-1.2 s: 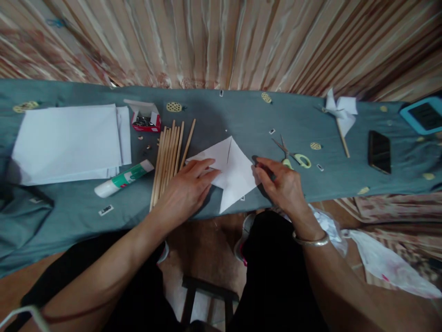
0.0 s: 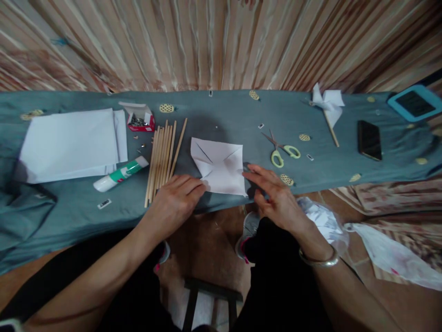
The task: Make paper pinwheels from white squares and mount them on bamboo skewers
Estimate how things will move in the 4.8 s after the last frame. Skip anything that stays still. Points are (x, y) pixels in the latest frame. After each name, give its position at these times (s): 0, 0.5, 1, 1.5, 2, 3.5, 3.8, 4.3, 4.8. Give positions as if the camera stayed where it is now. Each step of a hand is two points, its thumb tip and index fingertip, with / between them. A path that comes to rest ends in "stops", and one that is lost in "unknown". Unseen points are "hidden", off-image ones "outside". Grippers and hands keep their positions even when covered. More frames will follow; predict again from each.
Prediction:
white paper pinwheel without a stick: (219, 167) (214, 164) stops
left hand: (201, 194)/(206, 191) (195, 191)/(199, 188) (206, 192)/(217, 178) (204, 190)/(212, 183) stops
right hand: (258, 190)/(242, 174) (232, 194)/(222, 189) (220, 176)/(218, 163) (216, 172)/(215, 164) (217, 171)/(213, 171) (219, 173)/(209, 166) (218, 174)/(209, 167) (213, 174)/(203, 166) (236, 157)/(224, 146)

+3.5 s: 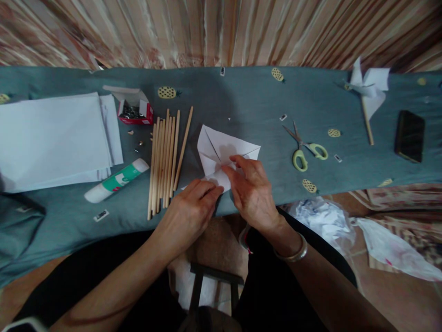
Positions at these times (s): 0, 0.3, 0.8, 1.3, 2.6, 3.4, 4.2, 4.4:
white paper pinwheel without a stick: (222, 164) (222, 164) (221, 164) (225, 165) (238, 176) (227, 175) (220, 171) (220, 171)
left hand: (215, 200)/(223, 191) (216, 199)/(222, 190) (217, 197)/(223, 191) (217, 196)/(223, 190) (219, 186)/(233, 175) (223, 209)/(232, 197) (224, 211)/(236, 204) (225, 211)/(235, 204)
right hand: (232, 179)/(219, 170) (231, 181)/(220, 170) (225, 181)/(213, 169) (255, 161)/(240, 146) (268, 195)/(257, 187) (240, 197)/(235, 189) (233, 185)/(229, 165) (242, 175)/(235, 161)

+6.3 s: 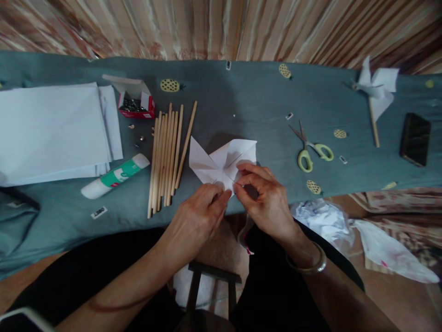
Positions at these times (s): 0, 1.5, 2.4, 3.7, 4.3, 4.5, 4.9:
white paper pinwheel without a stick: (224, 171) (223, 171) (222, 168) (238, 179) (241, 177) (246, 176) (244, 172)
left hand: (225, 205)/(232, 195) (225, 206)/(231, 197) (224, 204)/(230, 202) (212, 193)/(222, 185) (238, 217)/(246, 211) (233, 209)/(239, 203) (240, 206)/(243, 199)
right hand: (238, 184)/(235, 189) (235, 189)/(220, 176) (228, 193)/(218, 174) (268, 177)/(267, 162) (274, 187)/(269, 183) (287, 195)/(284, 179) (284, 206)/(259, 189)

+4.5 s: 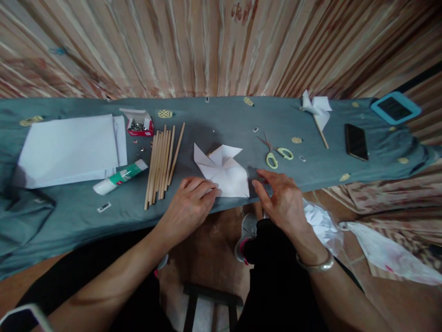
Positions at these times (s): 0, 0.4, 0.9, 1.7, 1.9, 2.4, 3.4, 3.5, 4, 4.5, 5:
left hand: (214, 197)/(219, 193) (220, 196)/(223, 191) (216, 194)/(221, 189) (217, 190)/(226, 183) (218, 189)/(224, 182) (217, 186)/(222, 180) (218, 188)/(222, 182) stops
right hand: (254, 183)/(253, 173) (255, 194)/(235, 182) (242, 190)/(235, 180) (228, 173)/(227, 174) (226, 172)/(227, 174) (226, 170)/(224, 173) (229, 174)/(218, 170) (228, 174)/(219, 169) (226, 174)/(219, 170) (229, 178)/(219, 171) (231, 176)/(221, 169)

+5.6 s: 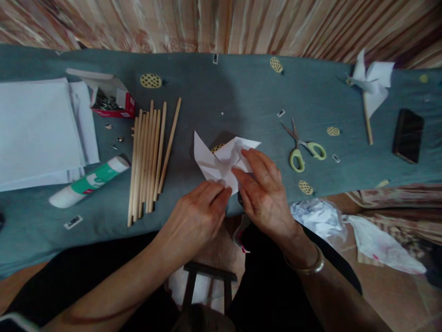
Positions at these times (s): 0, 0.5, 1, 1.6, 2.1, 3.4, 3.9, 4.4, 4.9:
white paper pinwheel without a stick: (228, 166) (227, 166) (226, 168) (220, 167) (216, 176) (121, 197) (97, 214) (153, 198) (179, 215)
left hand: (224, 203)/(231, 194) (224, 203)/(231, 194) (225, 201)/(233, 190) (193, 168)/(193, 155) (198, 174)/(216, 172) unknown
right hand: (242, 183)/(230, 171) (241, 184)/(227, 172) (244, 192)/(227, 173) (234, 180)/(224, 177) (231, 186)/(217, 181) (182, 230)/(128, 214) unknown

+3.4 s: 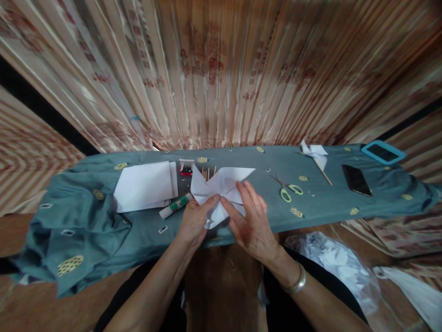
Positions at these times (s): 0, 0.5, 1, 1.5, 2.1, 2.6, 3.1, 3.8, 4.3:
white paper pinwheel without a stick: (220, 194) (219, 195) (227, 195) (236, 201) (245, 203) (265, 194) (246, 210) (245, 209) (245, 213)
left hand: (225, 196)/(220, 190) (222, 195)/(217, 191) (229, 196)/(223, 193) (240, 202)/(233, 196) (245, 217)/(241, 207) (232, 201)/(231, 204) (248, 215)/(239, 207) (251, 211)/(243, 202) (250, 215)/(239, 198)
right hand: (233, 216)/(221, 200) (228, 223)/(222, 196) (239, 201)/(243, 184) (237, 202)/(239, 193) (246, 201)/(249, 200) (267, 195)/(266, 188) (246, 207)/(247, 207) (248, 208)/(251, 197) (246, 214)/(248, 198)

